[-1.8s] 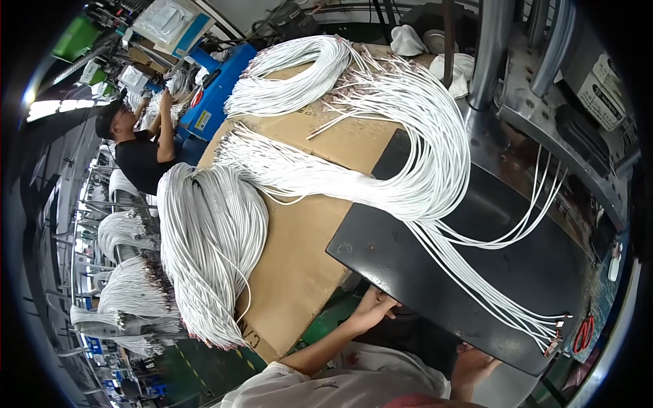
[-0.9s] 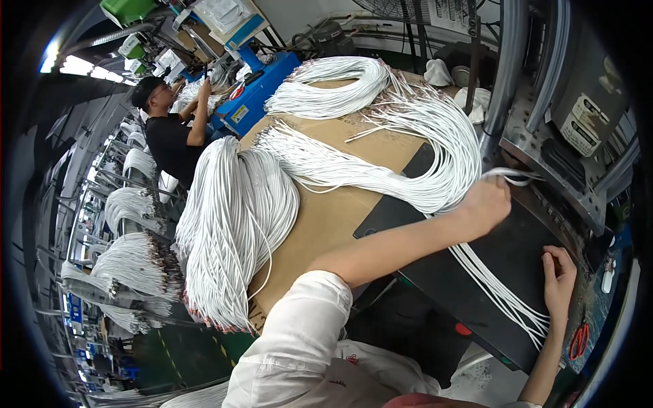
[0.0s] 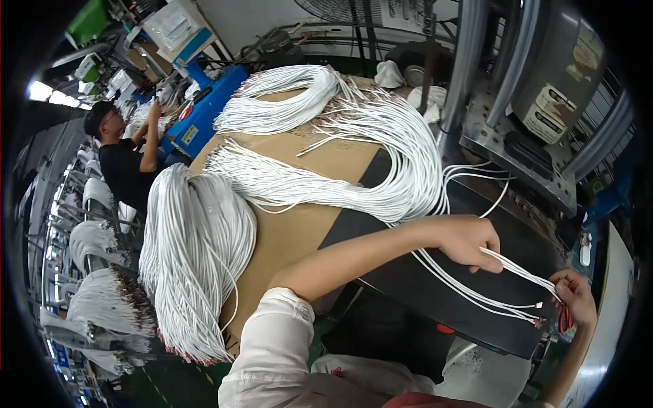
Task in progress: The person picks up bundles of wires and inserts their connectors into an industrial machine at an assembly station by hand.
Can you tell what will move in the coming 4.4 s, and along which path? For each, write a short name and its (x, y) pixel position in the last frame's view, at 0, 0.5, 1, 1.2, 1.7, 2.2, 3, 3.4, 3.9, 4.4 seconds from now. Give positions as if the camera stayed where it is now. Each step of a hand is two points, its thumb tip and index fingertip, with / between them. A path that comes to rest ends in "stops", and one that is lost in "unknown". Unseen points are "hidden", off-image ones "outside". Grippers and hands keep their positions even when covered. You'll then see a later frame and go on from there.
metal connector jig bar: hidden (525, 186) (525, 206) (539, 196) (533, 196) (531, 202) (518, 216) (519, 211) (528, 220) (528, 220)
bunch of four white cables: (485, 252) (472, 279) (476, 283) (476, 282) (478, 280) (478, 280) (488, 282) (497, 274) stops
bunch of four white cables: (456, 178) (456, 178) (456, 178) (456, 178) (456, 178) (456, 178) (456, 178) (456, 178) (465, 160) (469, 160)
left hand: (498, 260)/(491, 254) (532, 232)/(530, 240) (524, 233)/(522, 232) (527, 238)/(524, 237) (528, 231)/(526, 231) (524, 226)/(517, 234) (527, 222)/(515, 240) (523, 223)/(513, 223) (512, 190)/(518, 177) (518, 166)/(517, 162)
right hand: (558, 284)/(555, 282) (538, 213)/(539, 199) (533, 225)/(531, 229) (544, 211)/(534, 218) (540, 213)/(530, 217) (531, 223)/(528, 217) (525, 236)/(523, 221) (519, 224)/(522, 211) (532, 186)/(534, 175) (536, 149)/(540, 139)

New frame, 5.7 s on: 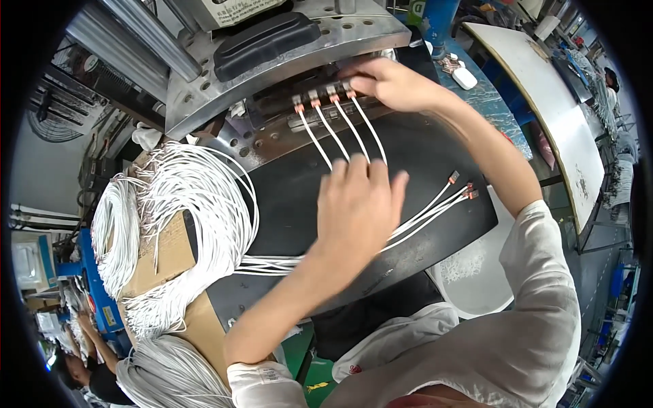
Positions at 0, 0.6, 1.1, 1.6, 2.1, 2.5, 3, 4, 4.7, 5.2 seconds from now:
metal connector jig bar: (326, 116) (326, 116) (326, 116) (326, 116) (326, 116) (326, 116) (326, 116) (369, 143) (352, 132) (356, 136)
bunch of four white cables: (357, 168) (315, 179) (287, 126) (320, 172) stops
bunch of four white cables: (403, 231) (403, 231) (403, 231) (403, 231) (403, 231) (403, 231) (408, 220) (369, 267) (379, 254) (383, 252)
left hand: (392, 171)/(369, 169) (320, 107)/(304, 113) (327, 150)/(303, 134) (293, 317)/(308, 306) (293, 309)/(297, 301) (373, 307)/(366, 301) (390, 249)/(385, 236) (375, 180)/(381, 175) (385, 175)/(381, 169) (382, 179)/(378, 177)
right hand: (350, 87)/(340, 81) (334, 49)/(329, 38) (348, 127)/(335, 106) (445, 254)/(427, 251) (438, 251)/(416, 250) (436, 285)/(423, 281) (467, 200)/(463, 181) (386, 148)/(387, 137) (378, 141)/(373, 151) (381, 142)/(373, 146)

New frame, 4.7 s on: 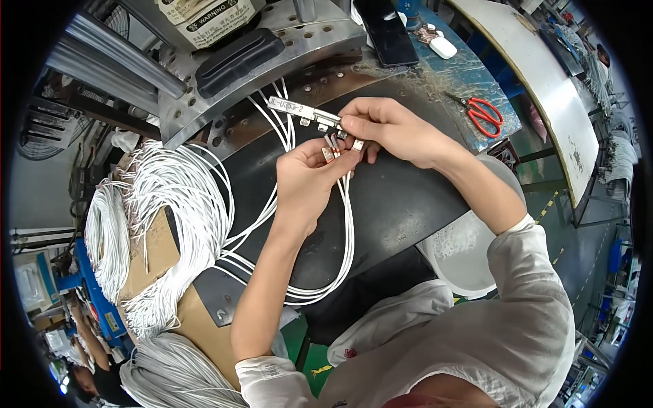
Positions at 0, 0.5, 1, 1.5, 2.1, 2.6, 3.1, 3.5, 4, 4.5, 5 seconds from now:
metal connector jig bar: hidden hidden hidden hidden hidden hidden hidden hidden (289, 105) (330, 92) (330, 92)
metal connector jig bar: (309, 113) (312, 117) (318, 129) (334, 124) (347, 133) (328, 157) (358, 159) (358, 159) (358, 159) (345, 142) hidden
bunch of four white cables: (285, 138) (285, 138) (285, 138) (285, 138) (285, 138) (258, 127) (276, 135) (260, 115) (134, 222) hidden hidden
bunch of four white cables: (349, 240) (353, 239) (356, 240) (358, 236) (372, 233) (368, 255) (367, 289) (367, 289) (367, 289) (363, 188) (278, 161)
left hand: (356, 155)/(352, 149) (353, 159)/(351, 157) (354, 163)/(349, 161) (350, 169)/(353, 162) (323, 141)/(306, 125) (291, 129)/(282, 142) (306, 137)/(297, 152) (289, 104)/(276, 116) (139, 225)/(147, 224) (403, 211)/(389, 182) (297, 88)/(285, 100)
right hand: (345, 120)/(342, 131) (349, 120)/(342, 125) (352, 126)/(349, 133) (357, 142)/(350, 126) (363, 127)/(358, 117) (352, 130)/(351, 121) (340, 21)/(326, 16) (283, 35)/(284, 20) (307, 102)/(307, 93) (400, 126)/(389, 112) (289, 26)/(286, 21)

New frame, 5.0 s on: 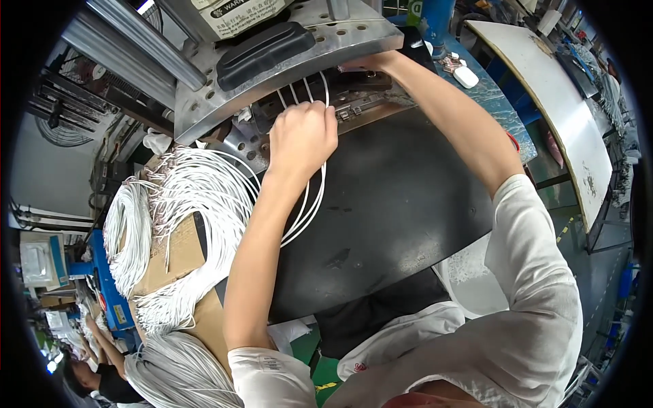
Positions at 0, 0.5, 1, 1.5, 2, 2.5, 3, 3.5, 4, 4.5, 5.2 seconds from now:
bunch of four white cables: (314, 178) (319, 188) (326, 200) stops
large bundle of white cables: hidden hidden hidden hidden hidden outside hidden hidden hidden outside (318, 245)
left hand: (335, 112)/(323, 122) (328, 117)/(311, 124) (315, 352)/(335, 333) (311, 323)/(312, 321) (304, 386)/(307, 372) outside unknown
right hand: (327, 51)/(324, 45) (305, 74)/(299, 55) (425, 334)/(404, 319) (456, 262)/(430, 254) (401, 388)/(379, 374) (370, 301)/(351, 298) (370, 312)/(355, 308) unknown

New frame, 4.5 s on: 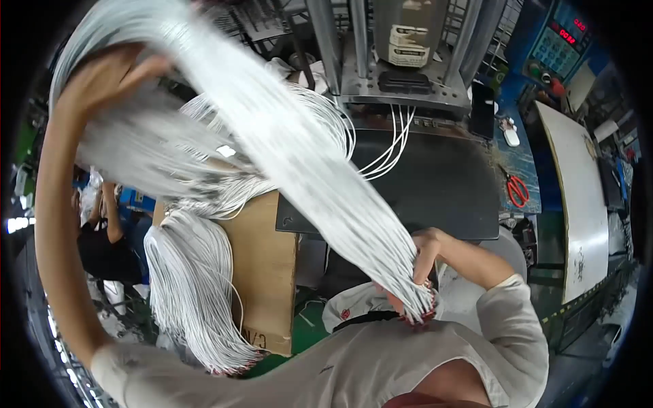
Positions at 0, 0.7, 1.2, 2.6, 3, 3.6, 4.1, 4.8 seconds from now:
metal connector jig bar: (416, 110) (416, 110) (416, 110) (416, 110) (416, 110) (416, 110) (415, 124) (415, 110)
large bundle of white cables: (281, 143) (385, 160) (398, 163) (418, 164) stops
bunch of four white cables: hidden hidden hidden (417, 136) (406, 118) (438, 166) (408, 173) (411, 174)
left hand: (164, 76)/(166, 38) (306, 156)/(303, 161) (380, 175)/(374, 151) (379, 139)/(377, 135) (371, 120)/(373, 122) (459, 136)/(460, 146) (421, 139)/(423, 140) (426, 144)/(424, 140)
right hand: (427, 276)/(384, 275) (457, 162)/(451, 166) (429, 192)/(413, 139) (449, 143)/(448, 130) (434, 149)/(430, 143) (440, 102)/(424, 110) (427, 134)/(434, 127) (430, 121)/(425, 129)

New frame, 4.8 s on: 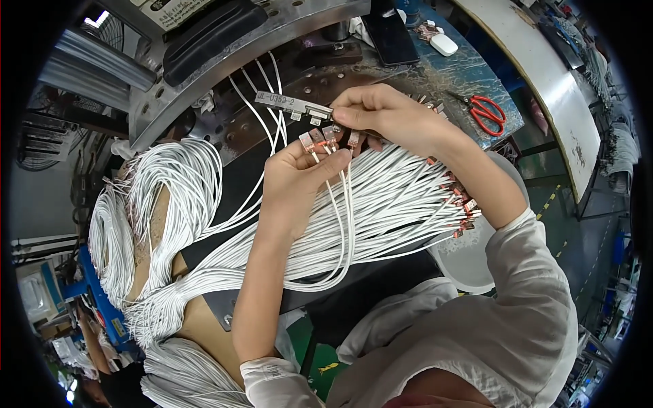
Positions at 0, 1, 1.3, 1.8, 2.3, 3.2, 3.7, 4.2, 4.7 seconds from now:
metal connector jig bar: (298, 106) (314, 137) (313, 128) (336, 114) (336, 114) (301, 138) hidden hidden hidden
bunch of four white cables: (274, 138) (274, 138) (274, 138) (231, 95) (233, 133) hidden hidden hidden hidden
bunch of four white cables: (345, 224) (357, 226) (355, 221) (363, 205) (363, 205) (332, 164) (278, 169) (260, 99) (285, 170)
left hand: (347, 155)/(342, 146) (334, 149)/(345, 160) (331, 150)/(342, 166) (286, 104)/(264, 91) (282, 136)/(271, 152) (386, 182)/(357, 168) (275, 94)/(266, 102) (288, 138)/(262, 117) (287, 306)/(301, 295)
right hand: (333, 110)/(334, 126) (349, 153)/(336, 131) (345, 146)/(333, 124) (292, 63)/(278, 47) (298, 48)/(293, 33) (351, 114)/(339, 110) (282, 23)/(267, 17) (293, 108)/(277, 81) (439, 238)/(425, 233)

